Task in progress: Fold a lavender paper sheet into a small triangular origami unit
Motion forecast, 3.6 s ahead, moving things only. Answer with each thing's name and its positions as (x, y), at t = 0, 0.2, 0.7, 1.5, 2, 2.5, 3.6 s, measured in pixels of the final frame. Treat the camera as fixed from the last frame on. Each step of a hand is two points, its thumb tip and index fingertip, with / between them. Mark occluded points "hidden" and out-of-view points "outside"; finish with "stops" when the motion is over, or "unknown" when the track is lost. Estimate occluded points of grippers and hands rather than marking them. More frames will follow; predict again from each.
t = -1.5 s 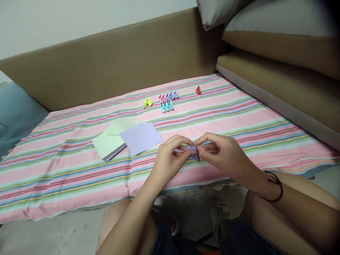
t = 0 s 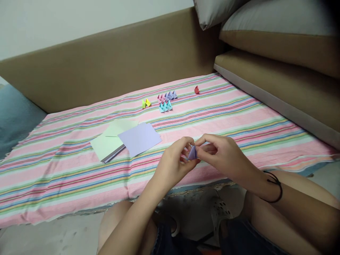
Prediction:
left hand: (198, 160)/(196, 150) (198, 160)/(194, 150) (198, 157)/(188, 152) (188, 154)/(182, 156) (190, 151)/(183, 154) (193, 158)/(177, 157) (192, 150)/(186, 148)
right hand: (198, 151)/(195, 152) (198, 149)/(195, 151) (201, 142)/(199, 141) (200, 151)/(200, 152) (194, 153)/(200, 156) (196, 159)/(207, 155) (196, 146)/(201, 144)

